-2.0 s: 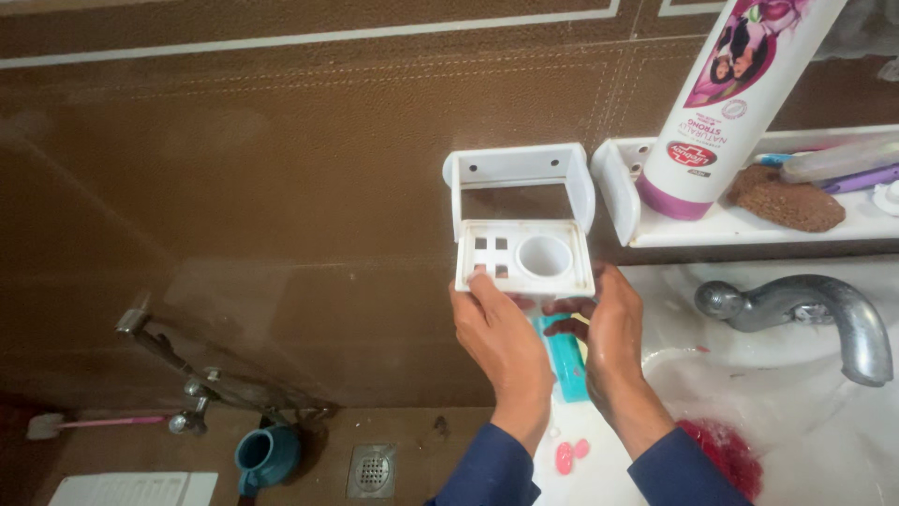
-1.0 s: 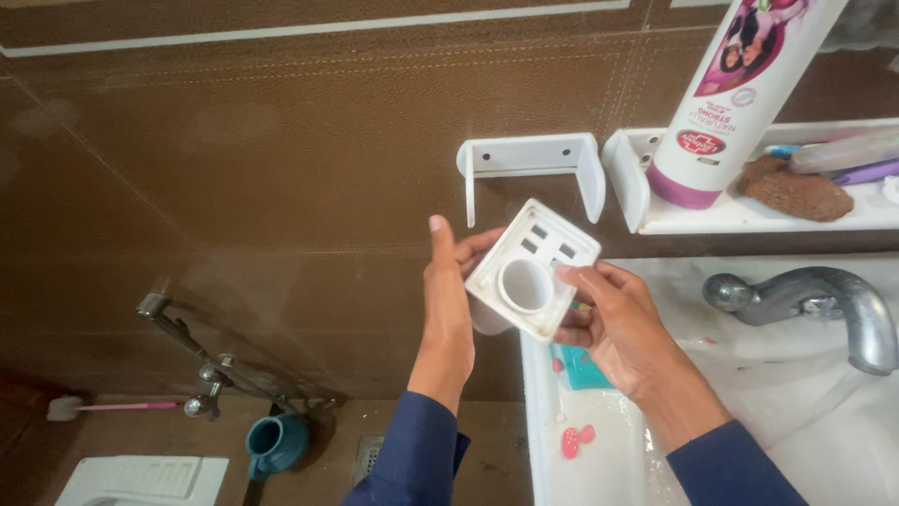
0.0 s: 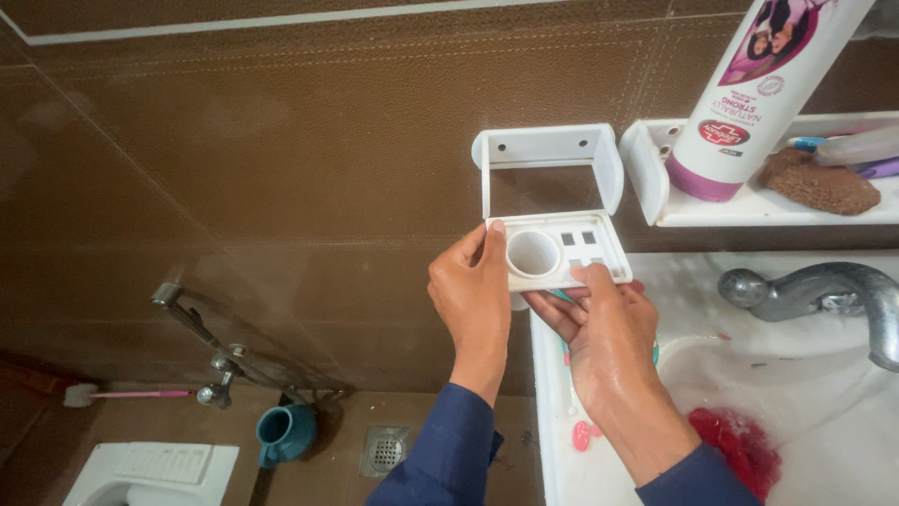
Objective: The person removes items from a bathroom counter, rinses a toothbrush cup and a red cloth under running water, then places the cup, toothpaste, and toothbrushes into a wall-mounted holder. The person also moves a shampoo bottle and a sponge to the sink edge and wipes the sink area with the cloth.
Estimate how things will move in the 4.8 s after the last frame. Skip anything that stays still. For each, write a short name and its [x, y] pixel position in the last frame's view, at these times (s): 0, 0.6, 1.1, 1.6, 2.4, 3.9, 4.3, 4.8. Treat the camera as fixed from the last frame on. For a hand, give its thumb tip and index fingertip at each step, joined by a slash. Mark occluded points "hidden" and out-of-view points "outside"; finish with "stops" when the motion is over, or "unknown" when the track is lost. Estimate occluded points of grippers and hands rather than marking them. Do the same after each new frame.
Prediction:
white holder tray with cup: [556, 252] [552, 225] [538, 199] stops
Colgate toothpaste tube: outside outside outside outside outside outside outside [808, 400]
left hand: [495, 224]/[491, 226] [485, 223]/[489, 226] [503, 224]/[506, 238] [626, 242]/[622, 234] outside outside outside outside
right hand: [584, 267]/[570, 271] [572, 242]/[562, 248] [546, 222]/[539, 231] [656, 243]/[636, 246] outside outside outside outside/[854, 417]

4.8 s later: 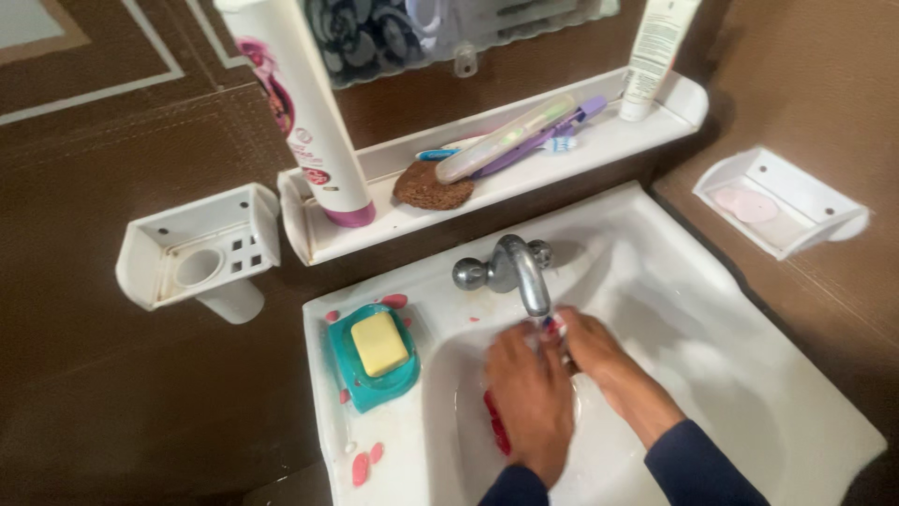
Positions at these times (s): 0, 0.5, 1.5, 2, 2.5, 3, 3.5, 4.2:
Colgate toothpaste tube: [552, 330] [520, 344] [487, 366] [347, 314] [187, 208] [171, 229] [177, 247] [168, 253]
left hand: [551, 332]/[539, 328] [520, 351]/[516, 373] [468, 384]/[480, 382] [303, 358]/[321, 341] [131, 315]/[113, 294] [125, 298]/[119, 280] [129, 303]/[113, 285] [321, 251]/[328, 243]
right hand: [565, 314]/[546, 338] [520, 335]/[525, 350] [463, 351]/[480, 348] [279, 311]/[293, 298] [36, 169]/[94, 174] [66, 197]/[106, 187] [96, 229]/[127, 207] [375, 214]/[373, 205]

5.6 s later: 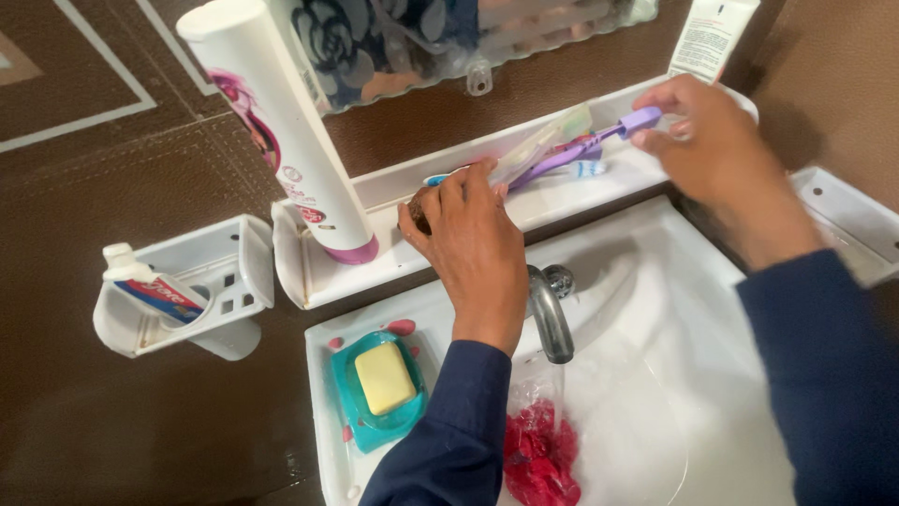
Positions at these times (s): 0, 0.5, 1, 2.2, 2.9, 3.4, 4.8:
purple toothbrush with cap: [583, 148] [603, 143] [493, 119] [509, 165] [208, 193] [38, 277] [113, 246]
blue and white toothbrush: [438, 180] [438, 180] [438, 180] [659, 134] [326, 192] [172, 263] [246, 327]
left hand: [499, 192]/[488, 162] [491, 204]/[475, 163] [500, 161]/[491, 143] [513, 212]/[506, 200] [200, 277]/[195, 243] [1, 347]/[16, 311] [87, 304]/[89, 276]
right hand: [635, 141]/[638, 110] [666, 107]/[677, 75] [629, 111]/[616, 90] [748, 64]/[764, 38] [318, 85]/[358, 53] [135, 214]/[106, 162] [91, 229]/[123, 216]

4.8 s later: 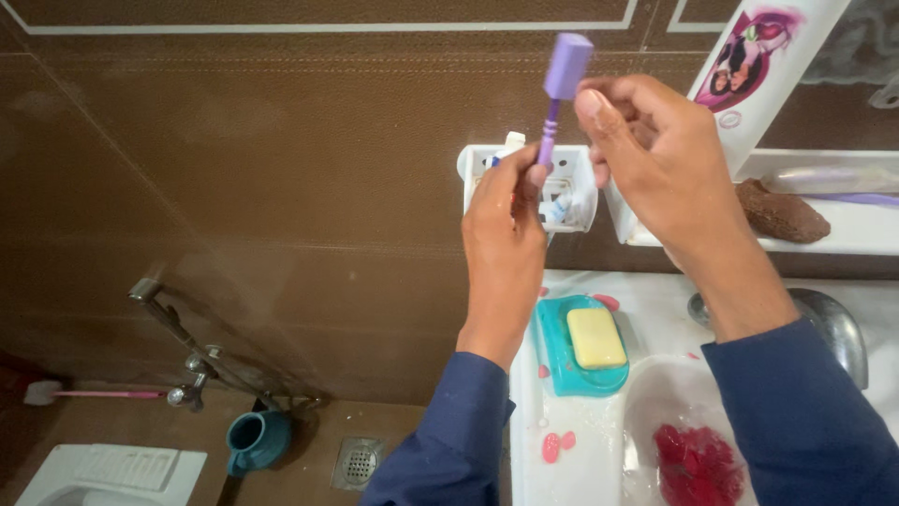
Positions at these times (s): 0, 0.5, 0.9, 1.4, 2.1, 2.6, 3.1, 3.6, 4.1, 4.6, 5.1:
Colgate toothpaste tube: [508, 150] [505, 154] [507, 169] [506, 170] [502, 179] [506, 169] [497, 184] stops
purple toothbrush with cap: [549, 134] [611, 92] [587, 130] [573, 135] [535, 147] [531, 179] [524, 185] stops
lavender toothbrush with cap: [860, 198] [860, 198] [860, 198] [860, 198] [860, 198] [860, 198] [860, 198] outside outside outside outside
clear plastic toothbrush case: [836, 180] [836, 180] [836, 180] [836, 180] [836, 180] [836, 180] [836, 180] [836, 180] [836, 180] [836, 180] outside
left hand: [536, 171]/[538, 149] [501, 165]/[510, 158] [491, 166]/[501, 169] [494, 167]/[504, 169] [454, 170]/[463, 167] [488, 175]/[495, 181] [564, 187]/[570, 186] [660, 203]/[662, 202] [762, 217]/[761, 215] outside outside
right hand: [589, 110]/[582, 110] [609, 49]/[644, 36] [581, 91]/[613, 63] [566, 94]/[584, 68] [529, 103]/[553, 80] [537, 158]/[574, 98] outside outside outside outside outside

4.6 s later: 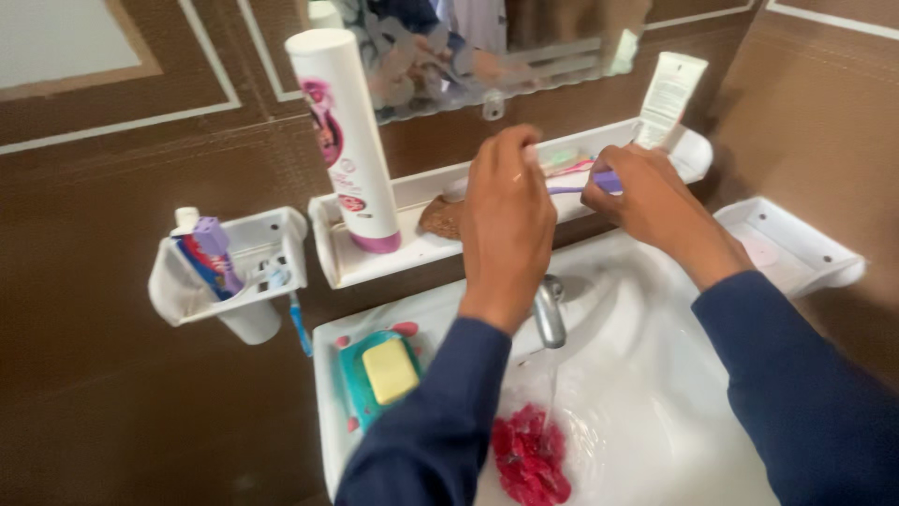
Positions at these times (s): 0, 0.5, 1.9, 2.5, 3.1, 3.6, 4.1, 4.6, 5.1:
lavender toothbrush with cap: [579, 187] [720, 174] [574, 365] [562, 391] [548, 388] [570, 360] [579, 371] [566, 389] [535, 416]
pink toothbrush: [569, 169] [569, 169] [609, 88] [584, 195] [654, 94] [518, 358] [547, 370] [539, 368] [497, 371]
clear plastic toothbrush case: [555, 159] [534, 164] [489, 153] hidden hidden hidden hidden hidden hidden
left hand: [530, 163]/[530, 141] [523, 195]/[528, 186] [605, 102]/[594, 94] [595, 179]/[577, 168] [651, 121]/[637, 103] [545, 348]/[527, 355] [557, 371]/[545, 365] [546, 372]/[537, 365] [506, 364]/[505, 370]
right hand: [587, 193]/[601, 181] [685, 198]/[681, 189] [577, 341]/[568, 349] [541, 375]/[542, 380] [537, 369]/[535, 378] [539, 359]/[528, 357] [565, 360]/[561, 362] [554, 370]/[566, 364] [527, 396]/[532, 387]

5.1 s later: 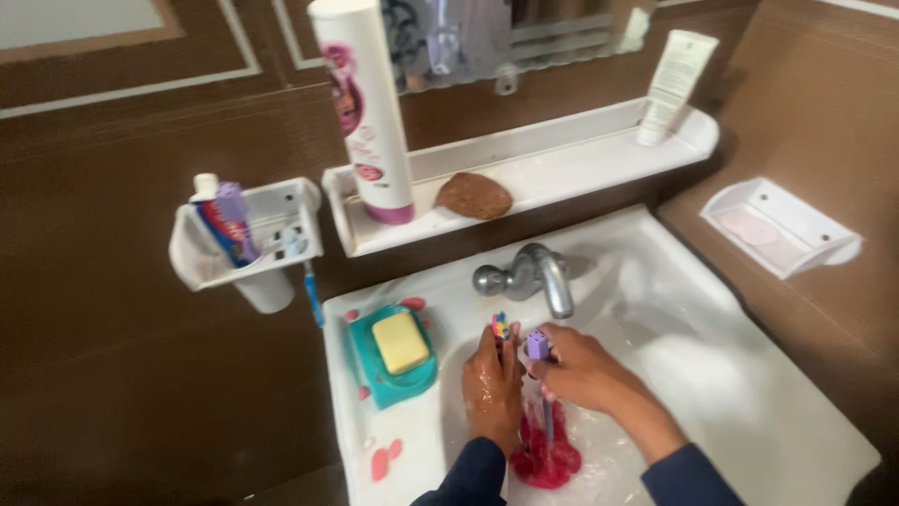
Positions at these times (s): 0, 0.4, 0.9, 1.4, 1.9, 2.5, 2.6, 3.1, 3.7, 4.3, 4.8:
lavender toothbrush with cap: [542, 382] [407, 303] [213, 221] [197, 197] [233, 213] [226, 232] stops
pink toothbrush: [501, 344] [397, 343] [208, 332] [201, 329] [206, 324] [207, 327] [206, 327] [248, 322] [238, 204] [245, 187] [176, 200]
left hand: [513, 334]/[511, 341] [391, 296]/[393, 307] [190, 300]/[210, 312] [182, 300]/[209, 306] [182, 295]/[224, 309] [187, 296]/[229, 310] [187, 297]/[226, 308] [201, 280]/[249, 283] [123, 309]/[210, 336] [152, 301]/[226, 337] [133, 307]/[216, 338]
right hand: [532, 366]/[536, 358] [399, 313]/[418, 302] [240, 198]/[259, 176] [218, 167]/[244, 154] [245, 217]/[265, 193] [245, 221]/[240, 195] [259, 196]/[258, 182] [232, 279]/[225, 258] [227, 133]/[252, 129] [246, 135]/[244, 124] [171, 150]/[185, 140]

